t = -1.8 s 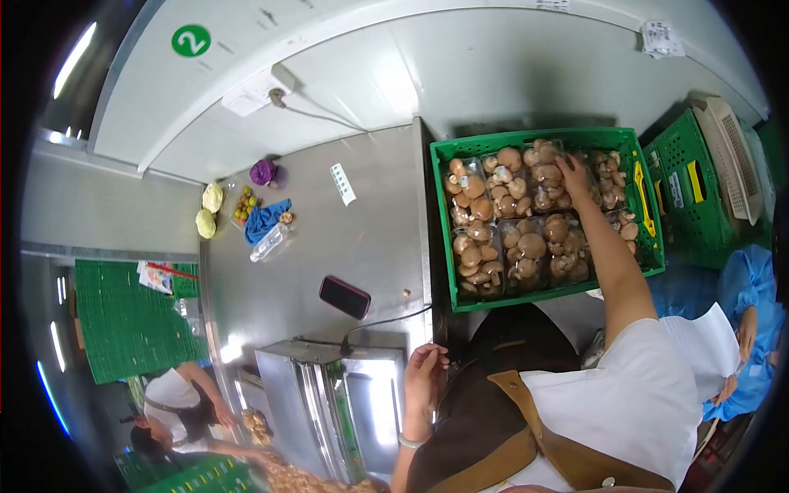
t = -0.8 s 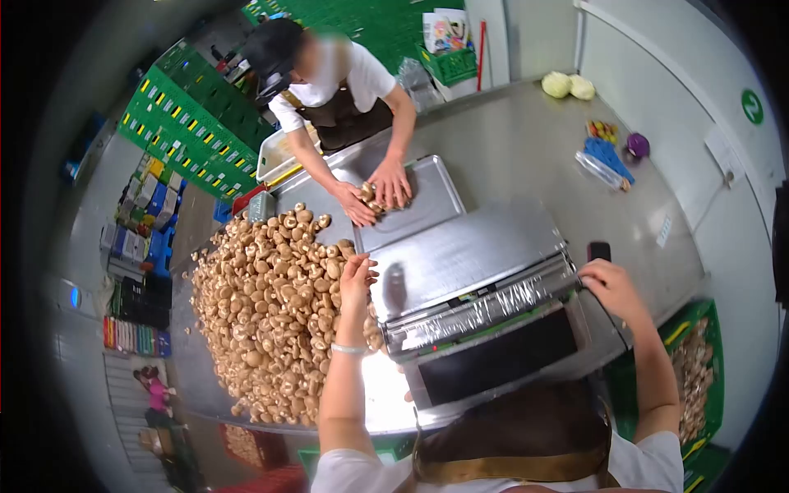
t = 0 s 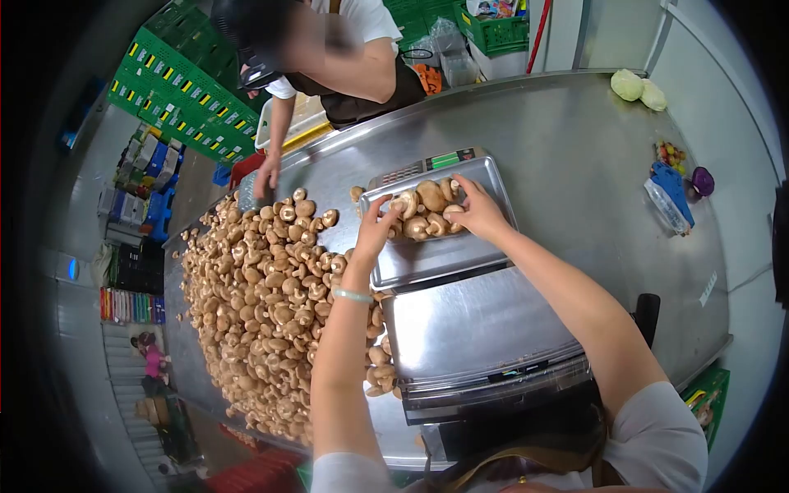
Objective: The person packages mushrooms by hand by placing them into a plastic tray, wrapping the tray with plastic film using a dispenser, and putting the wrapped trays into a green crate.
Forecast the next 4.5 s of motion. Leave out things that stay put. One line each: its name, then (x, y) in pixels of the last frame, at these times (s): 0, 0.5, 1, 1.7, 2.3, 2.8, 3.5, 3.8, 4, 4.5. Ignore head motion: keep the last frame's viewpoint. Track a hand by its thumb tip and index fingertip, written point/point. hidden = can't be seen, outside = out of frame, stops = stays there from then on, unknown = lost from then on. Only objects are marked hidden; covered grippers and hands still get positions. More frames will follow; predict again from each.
clear tray of mushrooms: (423, 211) (512, 339) (509, 337) (509, 335) (513, 349) (513, 349) (510, 361) (517, 389) (538, 447) (536, 439)
clear plastic wrapping film: (521, 376) (521, 376) (515, 380) (519, 391) (520, 392) (517, 389) (503, 338) (511, 372) (531, 413) (523, 388)
left hand: (400, 205)/(390, 196) (493, 358)/(468, 334) (436, 412)/(424, 414) (493, 301)/(490, 275) (458, 384)/(443, 368) (443, 412)/(439, 422) (467, 335)/(465, 330) (471, 371)/(467, 373) (475, 434)/(476, 430) (495, 432)/(485, 430)
right hand: (447, 216)/(456, 177) (543, 346)/(547, 301) (594, 372)/(607, 368) (606, 374)/(611, 372) (602, 366)/(609, 360) (595, 380)/(598, 384) (542, 310)/(541, 310) (557, 347)/(554, 352) (590, 405)/(584, 406) (580, 407)/(580, 409)

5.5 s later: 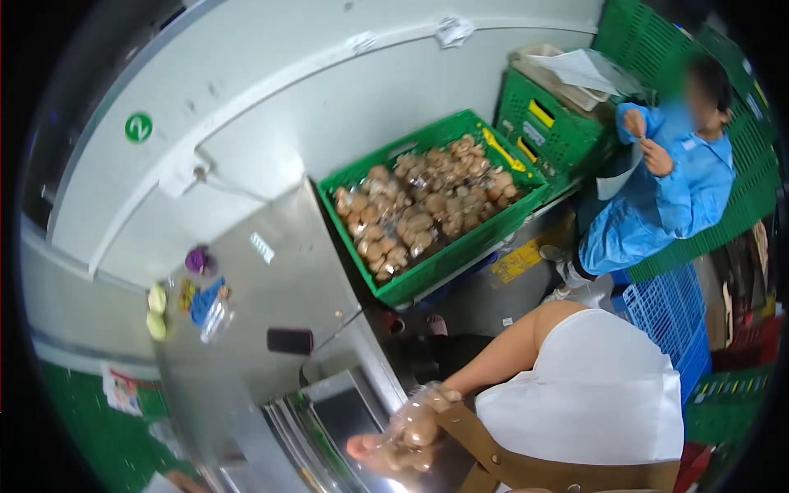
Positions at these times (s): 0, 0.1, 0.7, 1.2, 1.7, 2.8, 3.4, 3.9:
clear tray of mushrooms: (408, 435) (411, 433) (427, 280) (451, 215) stops
clear tray of mushrooms: outside outside outside outside outside outside outside (281, 492)
left hand: (370, 427)/(363, 421) (376, 413)/(369, 406) (432, 299)/(428, 287) (470, 216)/(468, 197) (399, 295)/(386, 282) outside outside outside
right hand: (409, 441)/(399, 445) (413, 443)/(404, 444) (428, 220)/(414, 220) (484, 176)/(487, 174) (482, 178)/(479, 173) outside (265, 476)/(252, 473) (274, 441)/(269, 429)

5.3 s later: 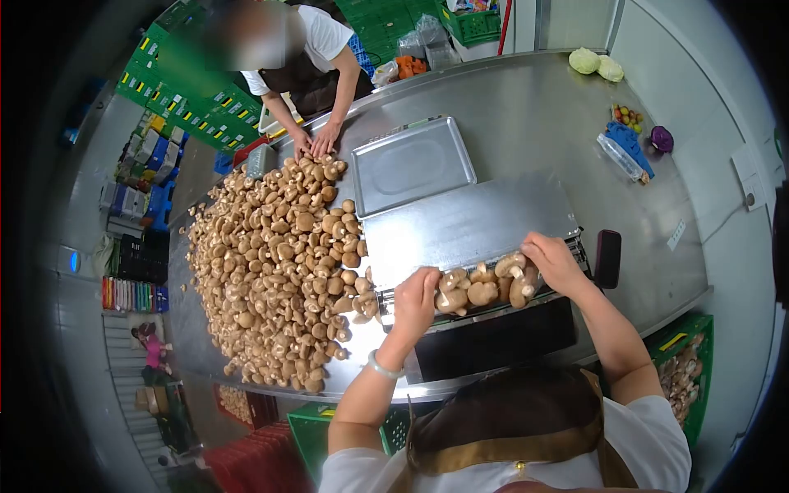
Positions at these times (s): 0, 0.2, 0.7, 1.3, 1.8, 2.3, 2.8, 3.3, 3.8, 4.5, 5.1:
clear tray of mushrooms: (485, 286) (496, 343) (497, 349) (527, 360) (546, 457) (690, 408) (684, 430) (681, 424) hidden hidden hidden
clear plastic wrapping film: (481, 281) (488, 310) (483, 294) stops
single brown mushroom: hidden hidden hidden hidden hidden hidden hidden hidden hidden (314, 285) (326, 221)
left hand: (433, 272)/(436, 276) (445, 326)/(447, 334) (456, 352)/(446, 348) (510, 338)/(514, 325) (575, 434)/(582, 423) (641, 414)/(643, 412) (652, 392)/(654, 390) (646, 384)/(647, 382) (574, 348)/(576, 346) (328, 289)/(317, 281) (339, 230)/(330, 222)
right hand: (522, 246)/(527, 251) (532, 299)/(538, 310) (534, 327)/(539, 319) (557, 355)/(559, 347) (547, 448)/(540, 430) (703, 404)/(707, 390) (698, 428)/(698, 430) (692, 418)/(696, 422) (688, 358)/(696, 347) (542, 292)/(539, 285) (523, 272)/(520, 266)

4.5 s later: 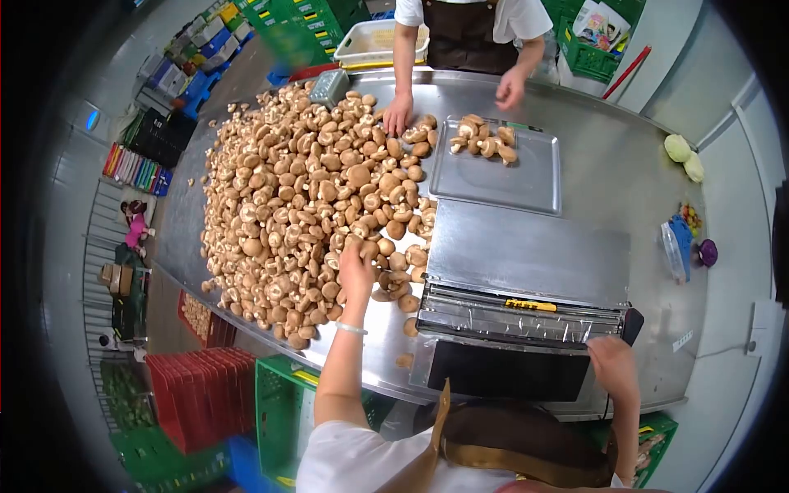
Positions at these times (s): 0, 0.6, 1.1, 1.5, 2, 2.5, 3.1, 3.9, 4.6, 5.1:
clear tray of mushrooms: (483, 141) (483, 141) (493, 133) (511, 145) (562, 263) (571, 269) (547, 274) stops
single brown mushroom: (354, 244) (393, 181) hidden hidden hidden hidden hidden hidden hidden hidden
left hand: (367, 255)/(359, 241) (402, 196)/(396, 183) (474, 147)/(458, 112) (485, 170)/(480, 125) (531, 289)/(535, 233) (551, 294)/(559, 240) (529, 271)/(518, 243) (533, 293)/(538, 235) unknown
right hand: (592, 354)/(593, 346) (584, 328)/(584, 321) (518, 168)/(533, 140) (523, 177)/(531, 140) (567, 299)/(580, 256) (563, 280)/(574, 241) (539, 255)/(534, 238) (574, 296)/(586, 272) (576, 273)/(575, 250) (580, 264)/(580, 250)

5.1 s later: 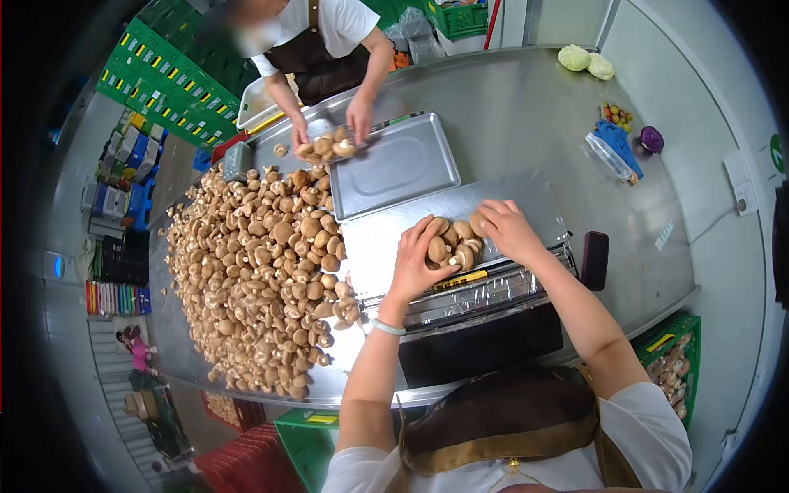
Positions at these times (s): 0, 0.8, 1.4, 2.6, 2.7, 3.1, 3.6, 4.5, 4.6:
clear tray of mushrooms: (457, 242) (452, 244) (452, 244) (463, 293) (474, 320) (489, 359) (486, 356) (530, 357) (532, 357)
clear plastic wrapping film: (471, 298) (471, 298) (468, 297) (458, 284) (467, 300) (477, 290) stops
left hand: (453, 268)/(440, 223) (420, 261)/(399, 230) (405, 308)/(402, 317) (412, 274)/(414, 282) (413, 299)/(417, 310) (451, 340)/(445, 348) (445, 357)/(441, 353) (485, 334)/(490, 330) (507, 333)/(517, 324)
right hand: (482, 223)/(480, 208) (508, 225)/(511, 203) (528, 279)/(536, 281) (494, 256)/(500, 264) (505, 280)/(509, 286) (510, 330)/(521, 333) (525, 346)/(528, 344) (578, 350)/(580, 350) (559, 353)/(562, 349)

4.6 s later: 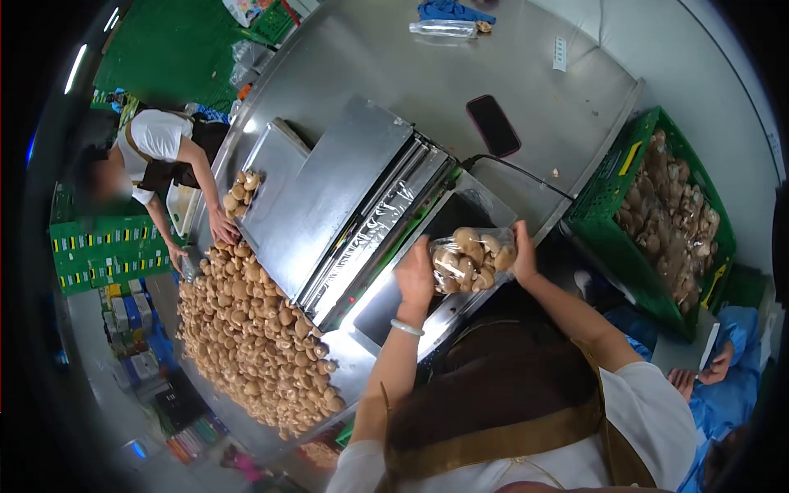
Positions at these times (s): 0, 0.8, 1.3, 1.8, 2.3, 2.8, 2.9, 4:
clear tray of mushrooms: (471, 260) (493, 406) (532, 394) (617, 281) (708, 304) (692, 292) (691, 289) hidden
left hand: (423, 255)/(422, 240) (498, 377)/(527, 358) (520, 376)/(548, 367) (594, 281)/(592, 276) (598, 241)/(600, 239) (589, 239)/(588, 236) (587, 242)/(585, 241) (221, 208)/(226, 206)
right hand: (506, 238)/(508, 232) (535, 417)/(532, 399) (572, 377)/(568, 366) (643, 290)/(629, 245) (722, 295)/(720, 297) (691, 299)/(705, 290) (691, 299)/(702, 290) (245, 175)/(252, 155)

